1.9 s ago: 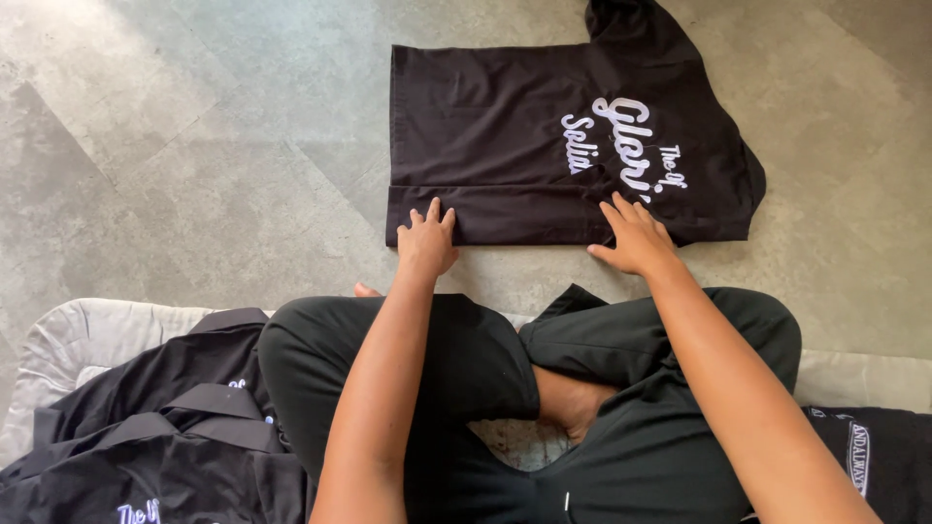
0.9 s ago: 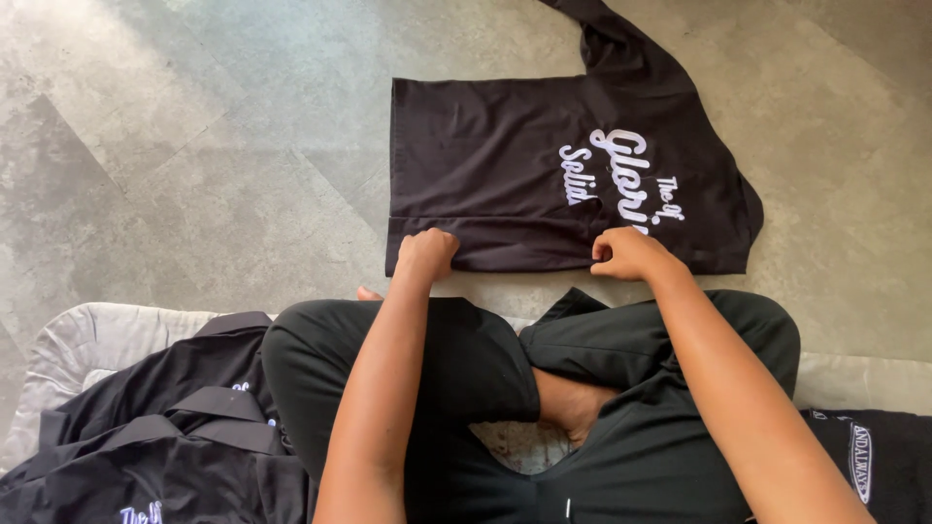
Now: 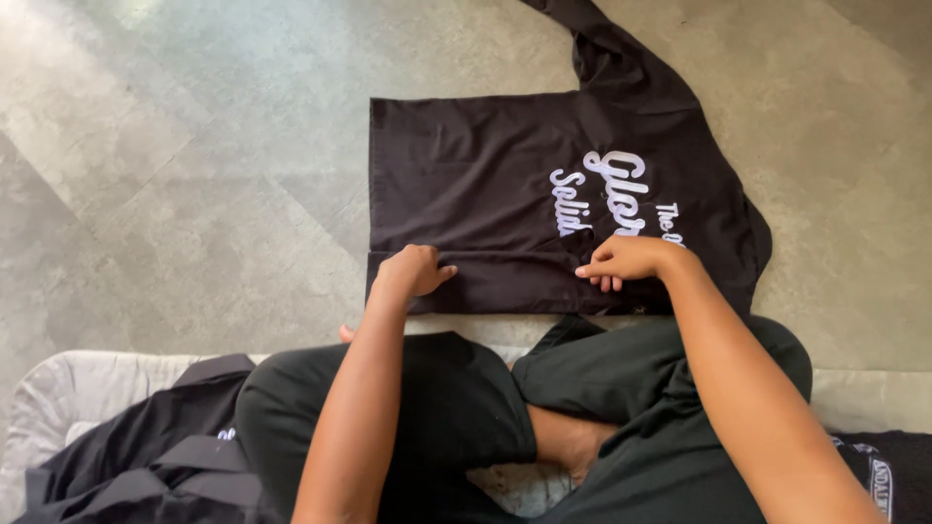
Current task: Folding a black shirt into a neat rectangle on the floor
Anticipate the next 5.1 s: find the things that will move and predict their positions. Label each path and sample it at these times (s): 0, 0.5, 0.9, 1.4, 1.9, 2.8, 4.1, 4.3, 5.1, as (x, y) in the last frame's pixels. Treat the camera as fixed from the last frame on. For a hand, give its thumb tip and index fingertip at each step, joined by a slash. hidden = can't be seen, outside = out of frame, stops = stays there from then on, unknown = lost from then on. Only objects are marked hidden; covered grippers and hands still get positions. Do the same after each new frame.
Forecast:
left hand: (453, 270)/(432, 271) (411, 146)/(399, 133) (413, 105)/(405, 94) (426, 128)/(413, 102) (539, 50)/(522, 67) (392, 96)/(377, 100) (372, 100)/(373, 96) (371, 109)/(370, 106) (429, 125)/(413, 91)
right hand: (582, 275)/(593, 286) (646, 81)/(649, 82) (633, 43)/(641, 37) (592, 127)/(591, 125) (591, 142)/(588, 141) (589, 141)/(582, 136) (564, 89)/(571, 88) (564, 84)/(571, 81) (533, 125)/(539, 92)

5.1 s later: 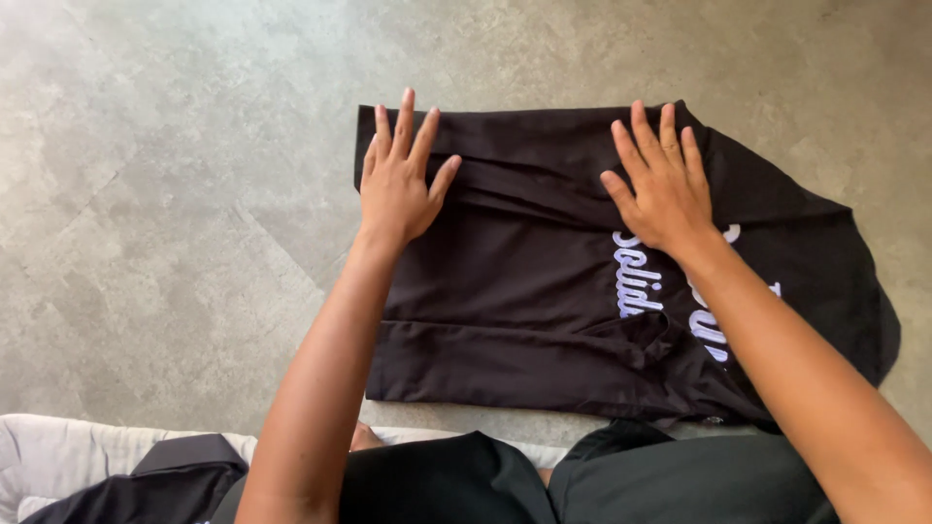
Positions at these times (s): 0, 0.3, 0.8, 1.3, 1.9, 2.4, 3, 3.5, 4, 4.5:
black shirt with white lettering: (619, 265) (619, 265) (619, 265) (622, 256) (618, 253) (621, 254) (629, 303) (623, 312) stops
left hand: (456, 160)/(435, 109) (462, 166)/(441, 119) (409, 155)/(408, 121) (395, 118)/(395, 108) (388, 107)/(382, 101) (391, 122)/(390, 111) (367, 202)/(367, 185) (389, 287)/(401, 272) (394, 293)/(399, 269) (389, 292)/(390, 285)
right hand: (605, 175)/(616, 122) (710, 150)/(731, 115) (646, 178)/(643, 142) (676, 118)/(676, 86) (675, 117)/(678, 99) (697, 138)/(708, 114) (735, 216)/(728, 199) (691, 300)/(685, 269) (676, 305)/(687, 286) (674, 290)/(682, 284)

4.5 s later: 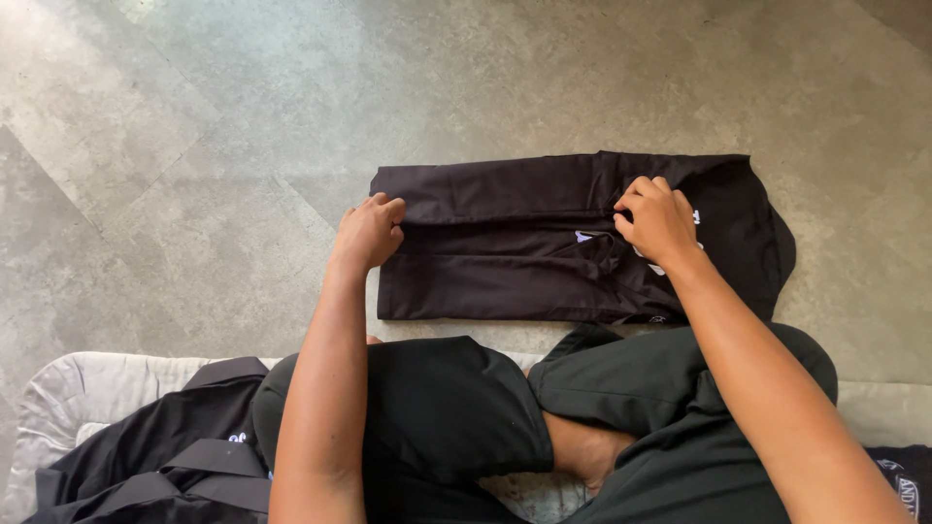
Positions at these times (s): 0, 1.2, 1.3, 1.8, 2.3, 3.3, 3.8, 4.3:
left hand: (394, 232)/(396, 226) (414, 235)/(412, 207) (421, 233)/(425, 215) (418, 237)/(425, 221) (512, 218)/(499, 179) (527, 214)/(521, 177) (442, 201)/(425, 174) (443, 199)/(426, 172)
right hand: (618, 219)/(624, 214) (595, 239)/(608, 219) (592, 238)/(600, 220) (588, 238)/(601, 236) (576, 204)/(581, 166) (578, 207)/(582, 166) (662, 174)/(680, 147) (540, 259)/(554, 203)

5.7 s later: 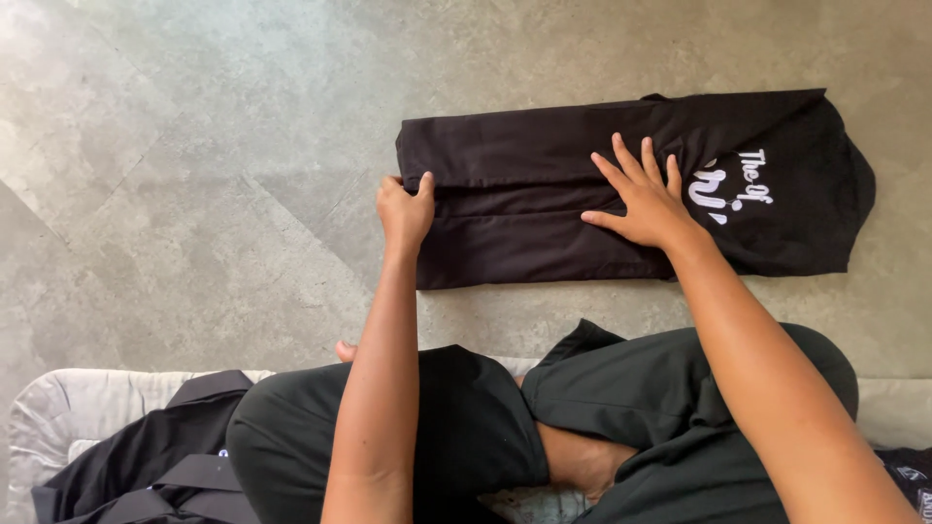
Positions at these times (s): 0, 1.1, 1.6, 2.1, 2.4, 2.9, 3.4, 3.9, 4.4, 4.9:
left hand: (428, 175)/(405, 184) (444, 177)/(416, 187) (440, 162)/(411, 164) (444, 166)/(415, 146) (446, 165)/(408, 134) (425, 167)/(386, 154) (430, 164)/(403, 186) (440, 162)/(420, 190) (421, 172)/(408, 183) (423, 172)/(410, 169)
right hand: (586, 218)/(595, 158) (590, 218)/(598, 158) (589, 218)/(597, 158) (588, 219)/(597, 158) (589, 220)/(597, 159) (589, 219)/(598, 159) (588, 219)/(597, 158) (580, 209)/(597, 157) (482, 183)/(486, 150) (490, 180)/(485, 154)

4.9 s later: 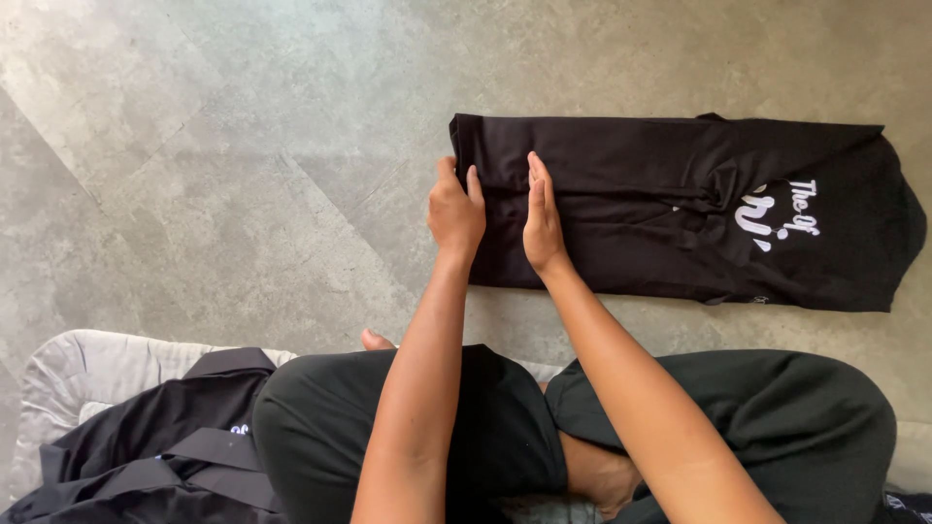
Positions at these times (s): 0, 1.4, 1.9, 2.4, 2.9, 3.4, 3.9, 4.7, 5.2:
black shirt with white lettering: (681, 210) (716, 213) (722, 228) (717, 226) (718, 229) (713, 214) stops
left hand: (470, 168)/(457, 165) (532, 278)/(503, 249) (544, 266)/(523, 260) (567, 316)/(553, 299) (557, 250)/(513, 213) (567, 236)/(527, 197) (584, 246)/(555, 203) (598, 250)/(564, 201) (598, 250)/(564, 200)
right hand: (540, 183)/(534, 157) (545, 182)/(568, 156) (589, 213)/(577, 222) (549, 255)/(586, 226) (567, 246)/(587, 226) (571, 167)/(601, 155) (566, 151)/(588, 156) (523, 173)/(530, 135) (525, 153)/(533, 115)

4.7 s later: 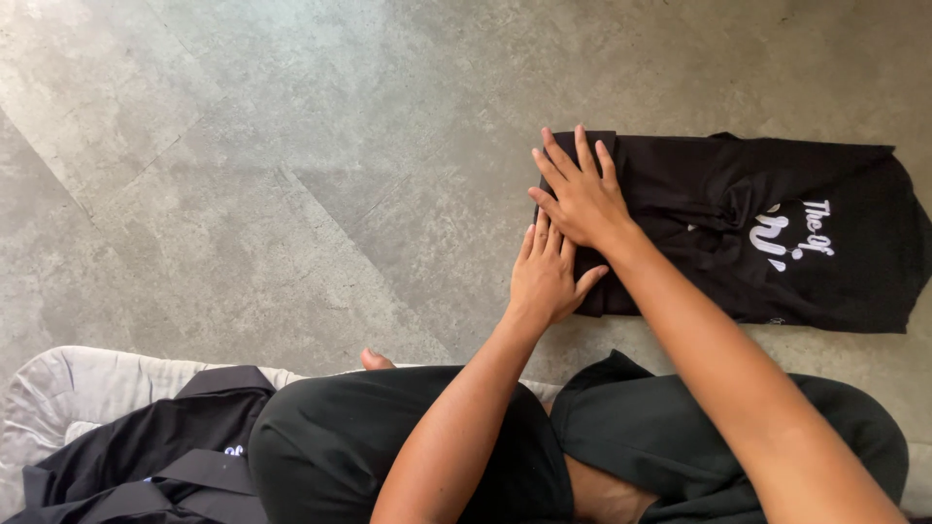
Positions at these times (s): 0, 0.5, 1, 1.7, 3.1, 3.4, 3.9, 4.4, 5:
black shirt with white lettering: (725, 230) (725, 230) (725, 230) (725, 230) (737, 252) (731, 251) (731, 248) (736, 253) (738, 256)
left hand: (607, 271)/(571, 219) (607, 271)/(572, 219) (587, 244)/(584, 220) (568, 282)/(549, 216) (535, 304)/(537, 304) (553, 313)/(533, 305) (540, 299)/(538, 296) (563, 302)/(544, 306) (564, 297)/(524, 293)
right hand: (531, 191)/(537, 153) (533, 171)/(540, 132) (561, 193)/(562, 154) (561, 194)/(549, 160) (599, 283)/(606, 276) (601, 287)/(610, 277) (590, 295)/(610, 278) (596, 300)/(614, 286) (641, 279)/(650, 274)

